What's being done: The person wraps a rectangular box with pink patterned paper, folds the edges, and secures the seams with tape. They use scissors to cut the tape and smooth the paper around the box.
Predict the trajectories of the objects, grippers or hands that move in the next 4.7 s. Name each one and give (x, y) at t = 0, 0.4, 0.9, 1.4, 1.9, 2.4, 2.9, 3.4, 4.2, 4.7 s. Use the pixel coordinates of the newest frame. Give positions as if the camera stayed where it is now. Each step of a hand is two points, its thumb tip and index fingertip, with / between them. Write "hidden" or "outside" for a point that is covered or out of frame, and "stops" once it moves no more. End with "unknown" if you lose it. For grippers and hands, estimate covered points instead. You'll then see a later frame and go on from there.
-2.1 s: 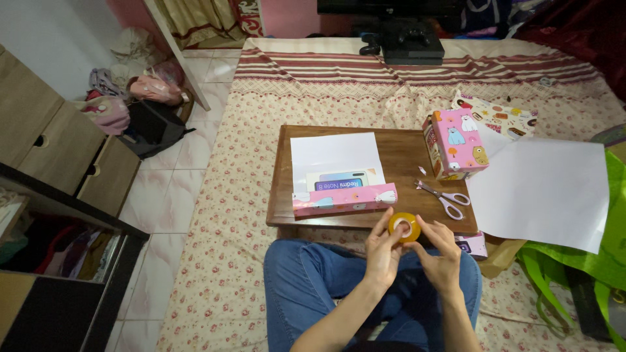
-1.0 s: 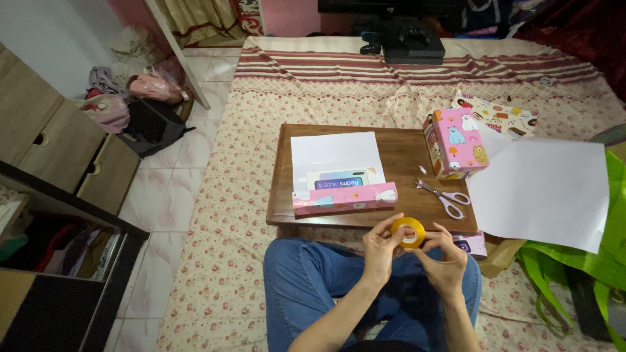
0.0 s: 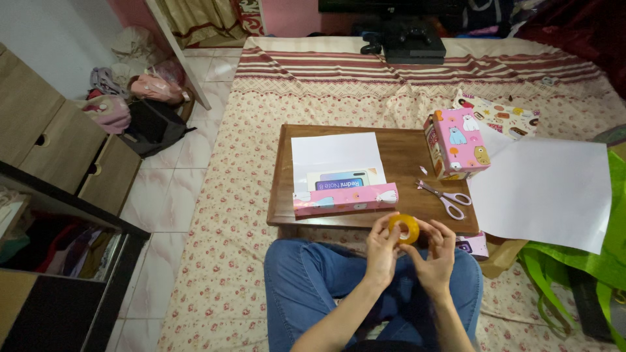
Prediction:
yellow tape roll: (404, 229) (403, 225) (401, 225) (396, 226) (391, 206) (368, 188) (360, 195) (362, 192) stops
left hand: (397, 228)/(397, 217) (397, 230)/(393, 214) (390, 222)/(387, 222) (381, 228)/(382, 222) (391, 206)/(380, 197) (365, 174)/(362, 170) (363, 190)/(361, 171) (367, 190)/(367, 165) (368, 189)/(366, 176) (370, 188)/(369, 174)
right hand: (403, 246)/(432, 223) (406, 239)/(431, 217) (403, 239)/(421, 219) (398, 241)/(406, 214) (395, 214)/(408, 187) (364, 193)/(380, 163) (393, 200)/(409, 177) (451, 208)/(460, 198) (454, 225)/(461, 218) (450, 227)/(469, 212)

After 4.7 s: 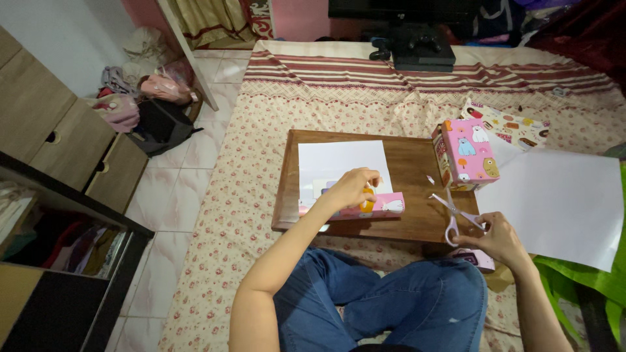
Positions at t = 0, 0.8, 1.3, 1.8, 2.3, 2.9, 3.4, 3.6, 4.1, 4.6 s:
yellow tape roll: (367, 201) (367, 201) (370, 199) (369, 197) (367, 197) (399, 200) (435, 215) (433, 221) (422, 224) (422, 224)
lilac-handled scissors: (456, 215) (406, 204) (397, 200) (398, 199) (399, 197) (428, 194) stops
left hand: (375, 200)/(375, 185) (373, 205)/(380, 173) (375, 202)/(388, 178) (378, 204)/(387, 179) (379, 206)/(382, 157) (410, 216)/(397, 157) (420, 213)/(387, 163) (404, 214)/(373, 175) (395, 228)/(369, 182) (358, 171)/(352, 148)
right hand: (457, 242)/(477, 227) (428, 225)/(415, 212) (414, 218)/(405, 209) (413, 214)/(407, 209) (419, 218)/(410, 204) (430, 211)/(437, 199) (429, 227)/(437, 219) (426, 232)/(433, 223) (400, 210)/(394, 200) (401, 190)/(403, 176)

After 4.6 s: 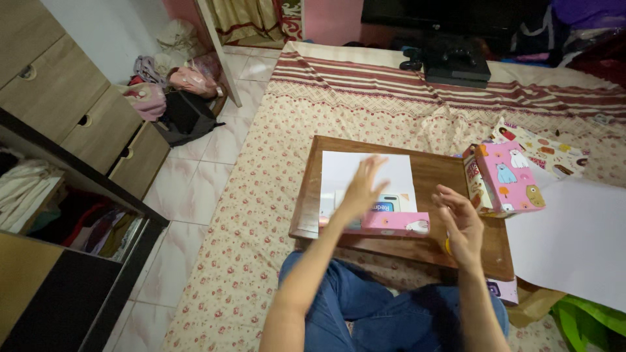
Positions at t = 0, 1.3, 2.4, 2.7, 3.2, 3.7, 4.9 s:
left hand: (389, 183)/(385, 158) (369, 222)/(370, 209) (367, 239)/(373, 227) (369, 238)/(376, 228) (369, 236)/(375, 228) (365, 235)/(375, 229) (363, 234)/(376, 221)
right hand: (436, 209)/(440, 193) (378, 229)/(413, 214) (389, 237)/(415, 212) (403, 245)/(400, 223) (392, 236)/(384, 228) stops

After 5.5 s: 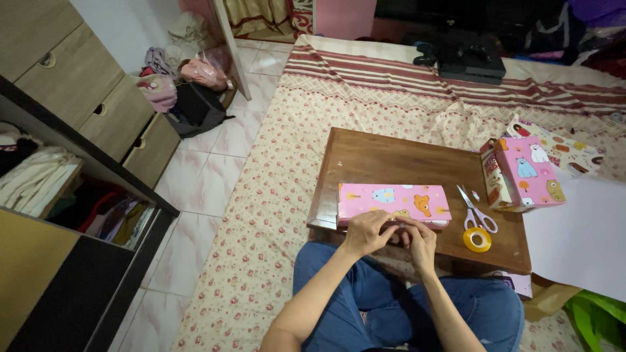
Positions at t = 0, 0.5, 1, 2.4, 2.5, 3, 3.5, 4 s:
right hand: (408, 225)/(399, 219) (418, 220)/(422, 205) (450, 207)/(464, 198) (410, 229)/(405, 217) (411, 229)/(404, 219) (411, 230)/(404, 219) (399, 233)/(397, 216) (411, 235)/(406, 210)

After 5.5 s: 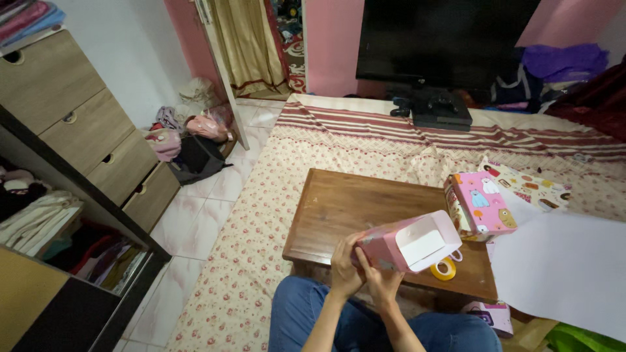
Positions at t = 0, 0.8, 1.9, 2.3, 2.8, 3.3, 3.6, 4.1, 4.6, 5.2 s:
phone box in pink wrapping paper: (406, 244) (401, 249) (409, 245) (405, 231) (391, 225) (390, 220) (390, 217) (390, 222) stops
left hand: (368, 254)/(360, 233) (380, 290)/(366, 252) (383, 277)/(377, 239) (378, 267)/(370, 219) (374, 256)/(365, 212) (386, 247)/(371, 201) (381, 226)/(381, 205) (379, 206)/(385, 203) (386, 203)/(384, 204) (393, 204)/(397, 201)
right hand: (358, 251)/(374, 241) (423, 235)/(438, 210) (435, 216)/(436, 209) (418, 241)/(435, 221) (408, 236)/(416, 217) (406, 231)/(406, 216) (422, 222)/(409, 217) (407, 207)/(399, 193) (405, 207)/(396, 199) (415, 205)/(410, 206)

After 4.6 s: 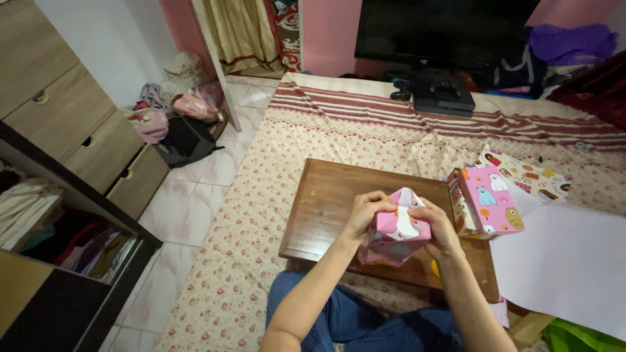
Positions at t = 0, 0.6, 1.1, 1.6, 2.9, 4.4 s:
phone box in pink wrapping paper: (397, 226) (398, 226) (397, 228) (401, 230) (391, 231) (394, 244)
left hand: (394, 206)/(392, 207) (401, 207)/(405, 203) (412, 208)/(413, 202) (417, 210)/(418, 203) (380, 210)/(385, 209) (381, 213)/(383, 210)
right hand: (413, 209)/(403, 199) (423, 206)/(418, 207) (425, 210)/(415, 207) (423, 204)/(422, 202) (413, 210)/(409, 208) (392, 210)/(390, 193)

